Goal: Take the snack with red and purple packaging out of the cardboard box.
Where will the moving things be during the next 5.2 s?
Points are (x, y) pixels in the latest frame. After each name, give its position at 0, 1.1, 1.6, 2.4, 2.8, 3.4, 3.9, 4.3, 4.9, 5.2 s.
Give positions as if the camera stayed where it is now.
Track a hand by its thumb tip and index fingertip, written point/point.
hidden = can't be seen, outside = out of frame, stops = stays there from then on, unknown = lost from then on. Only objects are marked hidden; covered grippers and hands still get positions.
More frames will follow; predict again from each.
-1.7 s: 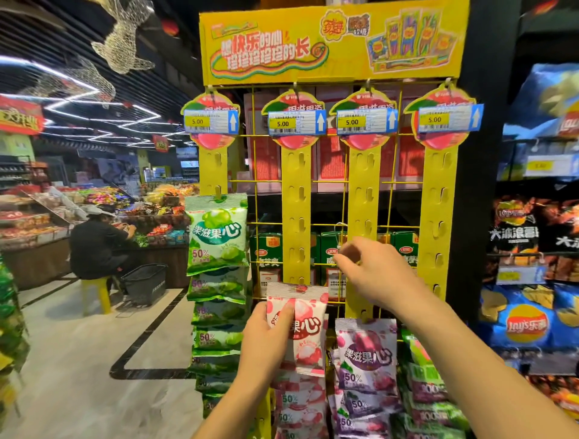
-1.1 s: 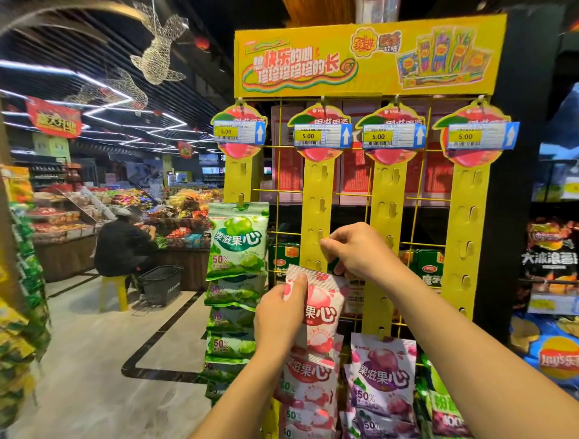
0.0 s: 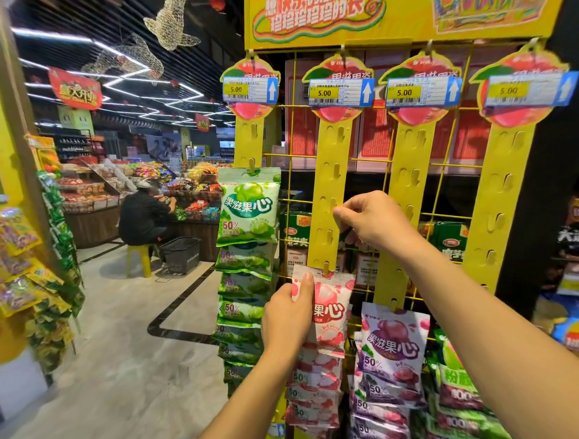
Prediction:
left hand: (306, 272)/(303, 302) (342, 342)/(330, 324) (449, 421)/(422, 377) outside outside outside outside outside outside outside
right hand: (333, 207)/(334, 221) (360, 311)/(386, 292) (484, 419)/(511, 380) outside outside outside outside outside outside outside

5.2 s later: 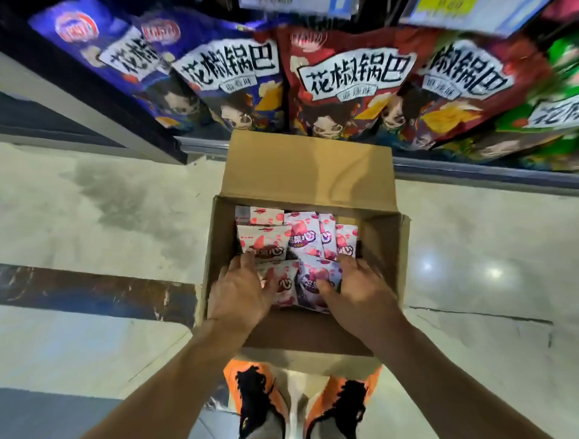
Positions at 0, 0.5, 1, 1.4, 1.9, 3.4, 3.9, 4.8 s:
red and white candy packet: (279, 283) (276, 279) (277, 275) (235, 239) hidden hidden hidden hidden
purple and white candy packet: (318, 283) (318, 283) (318, 279) (342, 262) hidden hidden hidden hidden
left hand: (278, 271)/(251, 254) (278, 279)/(251, 274) (276, 272)/(273, 268) (237, 235)/(242, 231) unknown
right hand: (317, 272)/(336, 252) (318, 276)/(343, 268) (328, 273)/(330, 271) (370, 244)/(367, 233) unknown

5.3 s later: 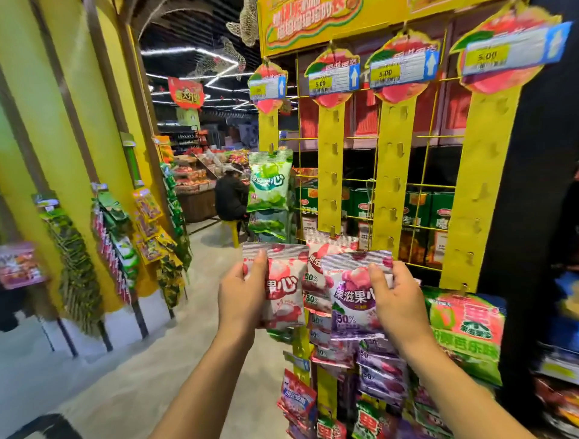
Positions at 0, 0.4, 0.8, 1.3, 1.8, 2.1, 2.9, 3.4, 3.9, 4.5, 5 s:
red and white candy packet: (274, 286) (305, 259) (312, 248) (314, 252) (313, 256) (317, 252) (331, 228) (333, 232) (334, 241) stops
purple and white candy packet: (358, 293) (381, 275) (386, 261) (389, 282) stops
left hand: (260, 251)/(270, 271) (295, 228)/(303, 250) (302, 214)/(301, 246) (304, 222)/(304, 245) (302, 224)/(305, 248) (305, 216)/(307, 244) (316, 191)/(313, 220) (316, 200)/(313, 226) (321, 212)/(315, 227) (318, 223)/(303, 204) (316, 252)/(309, 234)
right hand: (372, 265)/(376, 281) (396, 247)/(400, 267) (400, 235)/(402, 254) (399, 253)/(411, 260) (397, 258)/(410, 271) (372, 218)/(385, 214) (335, 162)/(339, 167) (337, 163)/(341, 170) (336, 163)/(341, 168) (334, 162)/(342, 161) (343, 236)/(369, 215)

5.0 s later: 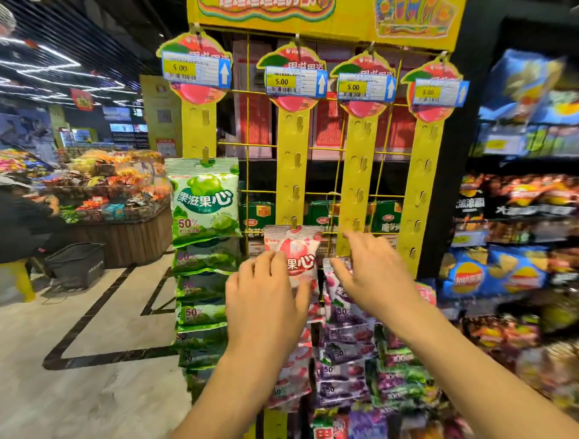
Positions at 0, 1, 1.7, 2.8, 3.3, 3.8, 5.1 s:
left hand: (305, 281)/(279, 260) outside/(543, 307) (565, 333)/(530, 317) (527, 371)/(502, 366) outside outside outside
right hand: (331, 256)/(344, 229) outside outside (545, 366)/(534, 353) outside outside outside

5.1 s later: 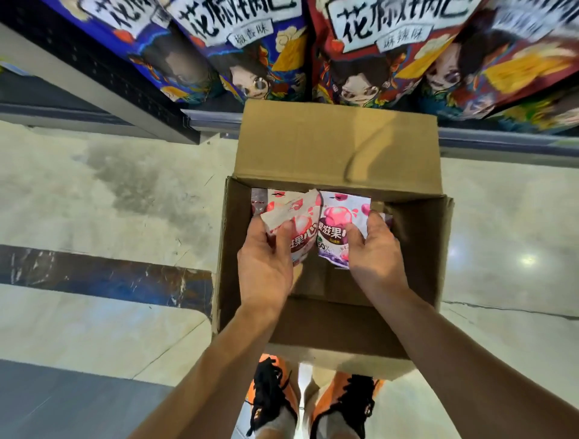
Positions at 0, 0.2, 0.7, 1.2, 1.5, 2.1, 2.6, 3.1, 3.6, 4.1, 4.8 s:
red and white candy packet: (295, 226) (289, 211) hidden hidden hidden hidden hidden hidden hidden hidden hidden
purple and white candy packet: (343, 229) (377, 215) hidden hidden hidden hidden hidden hidden hidden hidden hidden
left hand: (290, 222)/(284, 213) (268, 189)/(260, 183) unknown
right hand: (352, 221)/(362, 210) (394, 197)/(404, 174) unknown

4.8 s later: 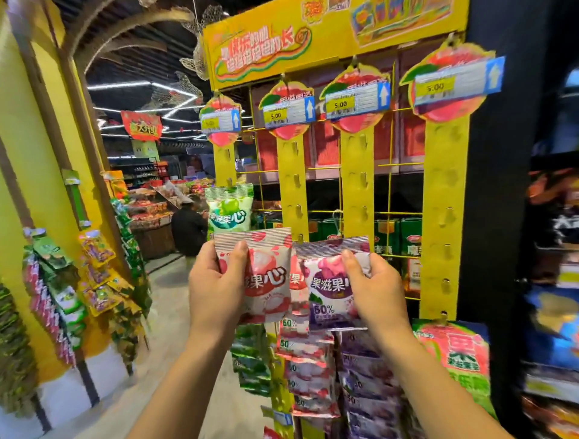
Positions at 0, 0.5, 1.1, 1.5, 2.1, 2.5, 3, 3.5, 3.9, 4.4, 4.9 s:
red and white candy packet: (254, 275) (273, 247) (273, 246) (278, 253) (291, 247) (287, 227) (297, 233) (297, 248) stops
purple and white candy packet: (335, 283) (361, 267) (361, 281) (359, 284) stops
left hand: (241, 241)/(245, 243) (265, 217)/(269, 223) (264, 218)/(269, 224) (269, 225)/(271, 232) (279, 215)/(283, 225) (277, 196)/(276, 214) (288, 201)/(278, 221) (289, 213)/(284, 231) (290, 227)/(272, 207) (292, 262)/(281, 234) (367, 334)/(353, 294)
right hand: (350, 251)/(361, 280) (380, 236)/(385, 267) (378, 250)/(385, 280) (372, 258)/(385, 279) (287, 175)/(300, 179) (291, 171)/(301, 183) (290, 171)/(299, 183) (290, 171)/(299, 183) (290, 172)/(296, 184) (298, 208)/(314, 203) (416, 317)/(444, 288)

